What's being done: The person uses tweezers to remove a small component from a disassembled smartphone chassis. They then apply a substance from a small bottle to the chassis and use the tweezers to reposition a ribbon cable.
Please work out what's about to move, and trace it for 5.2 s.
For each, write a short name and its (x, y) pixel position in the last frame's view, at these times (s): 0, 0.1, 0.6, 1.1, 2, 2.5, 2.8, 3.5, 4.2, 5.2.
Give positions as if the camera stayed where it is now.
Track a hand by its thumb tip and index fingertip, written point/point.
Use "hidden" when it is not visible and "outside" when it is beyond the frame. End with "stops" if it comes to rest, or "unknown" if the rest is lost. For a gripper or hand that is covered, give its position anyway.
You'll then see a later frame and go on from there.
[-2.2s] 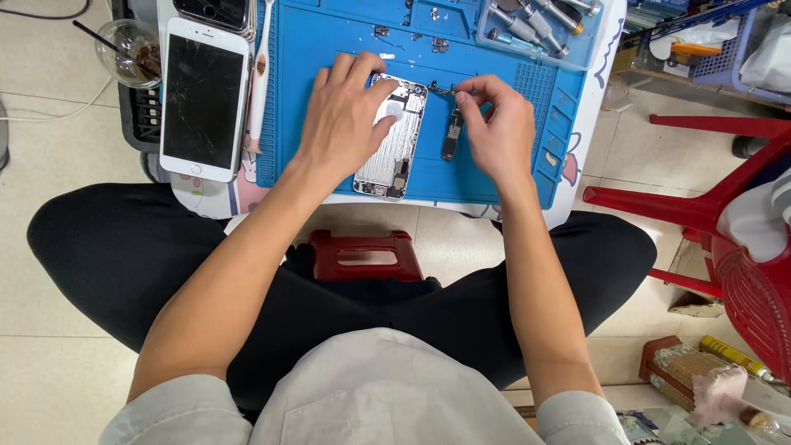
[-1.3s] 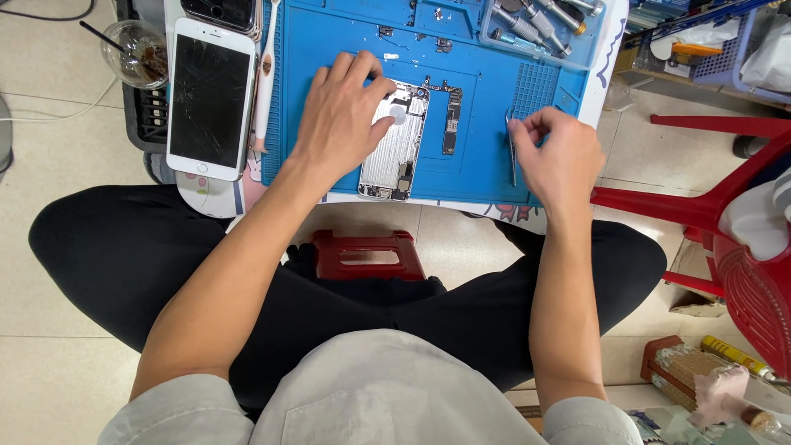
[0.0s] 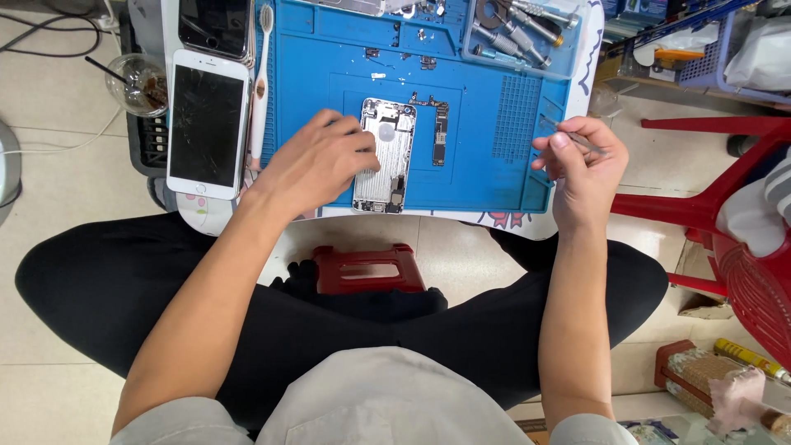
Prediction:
silver phone chassis: (383, 156) (384, 158) (368, 160) (371, 159) (368, 154) (367, 153) (367, 152) (376, 153) stops
curved metal tweezers: (575, 137) (588, 127) (538, 139) (534, 142) (429, 106) (430, 101) (430, 101) (432, 152) (445, 139) (436, 158)
left hand: (348, 171)/(364, 172) (348, 170)/(361, 170) (351, 176)/(341, 183) (364, 192)/(353, 187) (387, 181)/(389, 166) (352, 184)/(359, 144) (350, 180)/(356, 153) (383, 156)/(389, 154) (361, 132)/(365, 136) (354, 117)/(356, 124)
right hand: (556, 131)/(559, 125) (567, 122)/(557, 120) (533, 137)/(518, 137) (528, 146)/(525, 136) (417, 102)/(414, 93) (419, 96)/(416, 88) (420, 96)/(415, 89) (411, 153)/(405, 147) (430, 138)/(422, 135) (420, 159)/(419, 153)

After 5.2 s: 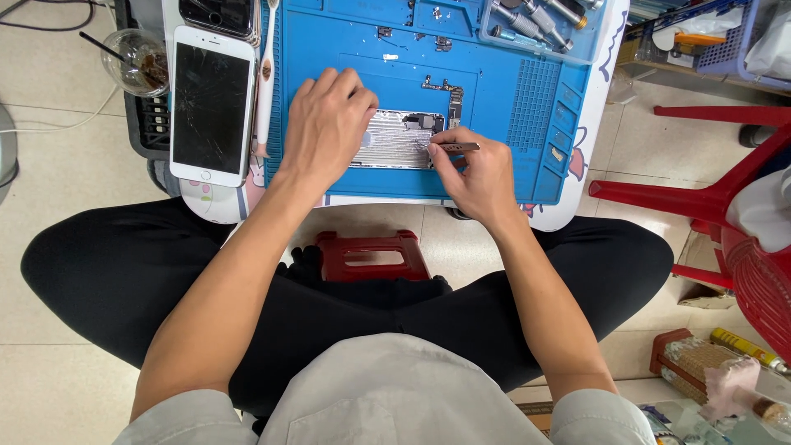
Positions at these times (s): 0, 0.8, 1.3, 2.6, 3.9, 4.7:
curved metal tweezers: (450, 146) (448, 148) (462, 134) (457, 145) (454, 139) (434, 125)
left hand: (365, 101)/(366, 108) (374, 100)/(373, 105) (410, 152)/(404, 133) (397, 124)/(409, 121) (395, 125)/(403, 132) (377, 107)/(376, 107)
right hand: (433, 147)/(432, 140) (433, 148)/(433, 141) (441, 131)/(436, 129) (429, 140)/(430, 134) (429, 136)/(425, 130) (417, 123)/(414, 117)

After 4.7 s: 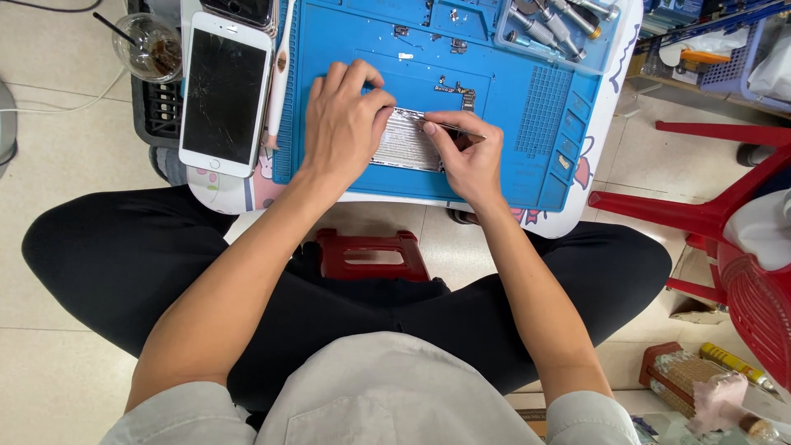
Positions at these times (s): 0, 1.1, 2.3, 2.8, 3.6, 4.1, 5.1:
curved metal tweezers: (445, 126) (442, 128) (462, 120) (462, 94) (465, 120) (474, 123) (463, 151)
left hand: (389, 105)/(388, 104) (394, 107)/(390, 104) (395, 106)/(391, 104) (392, 105)/(389, 105) (411, 114)/(405, 110) (411, 114)/(407, 105) (420, 116)/(416, 110)
right hand: (428, 123)/(426, 116) (426, 123)/(423, 116) (444, 113)/(443, 107) (446, 86)/(447, 79) (444, 115)/(441, 114) (455, 118)/(455, 112) (442, 136)/(437, 134)

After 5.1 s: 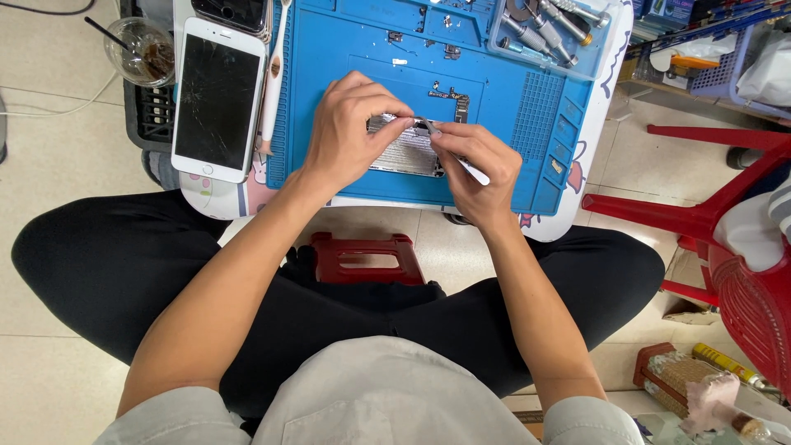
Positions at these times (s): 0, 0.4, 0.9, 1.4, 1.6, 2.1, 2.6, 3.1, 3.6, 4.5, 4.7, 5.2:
curved metal tweezers: (457, 157) (456, 157) (455, 142) (453, 140) (442, 141) (429, 142) (430, 143) (429, 142) (431, 143) (573, 131) (572, 135) (537, 161)
left hand: (415, 122)/(411, 115) (414, 122)/(411, 117) (411, 120)/(409, 113) (392, 125)/(393, 106) (389, 122)/(388, 107) (389, 120)/(388, 107) (390, 119)/(391, 110) (390, 118)/(390, 110) (391, 117)/(391, 110) (390, 120)/(390, 107) (392, 126)/(391, 107) (374, 171)/(394, 122)
right hand: (437, 142)/(432, 140) (434, 142)/(431, 139) (435, 135)/(433, 128) (429, 134)/(427, 126) (421, 135)/(418, 130) (414, 135)/(413, 130) (413, 135)/(412, 130) (413, 135)/(412, 130) (413, 136)/(412, 131) (563, 137)/(569, 117) (569, 144)/(563, 133) (527, 160)/(525, 149)

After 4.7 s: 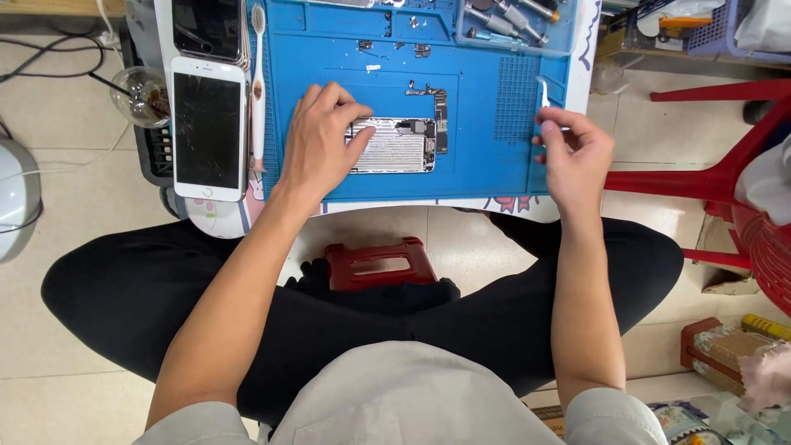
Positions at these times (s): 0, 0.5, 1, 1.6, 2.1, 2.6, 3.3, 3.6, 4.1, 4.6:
silver phone chassis: (382, 146) (386, 144) (385, 139) (395, 137) (394, 135) (393, 136) (388, 139) stops
curved metal tweezers: (545, 111) (520, 142) (506, 131) stops
gray precision screwdriver: (515, 19) (515, 19) (515, 19) (515, 19) (521, 14) (443, 75) (417, 92) (413, 97) (410, 99) (398, 97)
left hand: (373, 129)/(369, 112) (362, 175)/(373, 125) (366, 170)/(375, 125) (381, 169)/(384, 115) (385, 170)/(381, 123) (385, 167)/(384, 125) (387, 164)/(381, 122) (388, 165)/(381, 122) (386, 164)/(380, 123) (394, 167)/(378, 118)
right hand: (547, 120)/(540, 111) (512, 144)/(509, 133) (508, 78)/(505, 74) (536, 20)/(541, 8) (534, 23)/(541, 19) (447, 69)/(445, 63) (400, 96)/(399, 92) (399, 102)/(398, 97) (396, 104)/(395, 100) (378, 101)/(381, 91)

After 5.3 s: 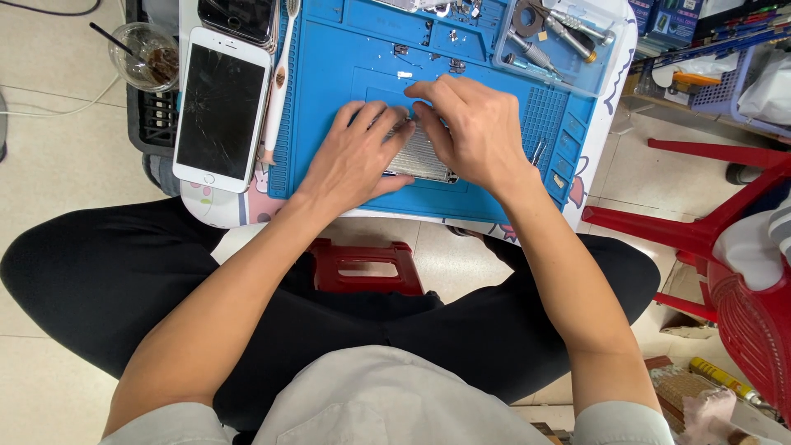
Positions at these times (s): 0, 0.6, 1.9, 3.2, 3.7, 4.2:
gray precision screwdriver: (420, 114) (422, 113) (419, 114) (572, 48) (573, 47) hidden
left hand: (414, 179)/(408, 123) (414, 178)/(409, 123) (415, 180)/(409, 122) (414, 179)/(410, 125) (404, 180)/(402, 128) (384, 173)/(394, 115)
right hand: (423, 98)/(413, 95) (432, 100)/(420, 93) (416, 99)/(416, 87) (589, 57)/(584, 44) (592, 61)/(587, 44) (541, 78)/(546, 65)

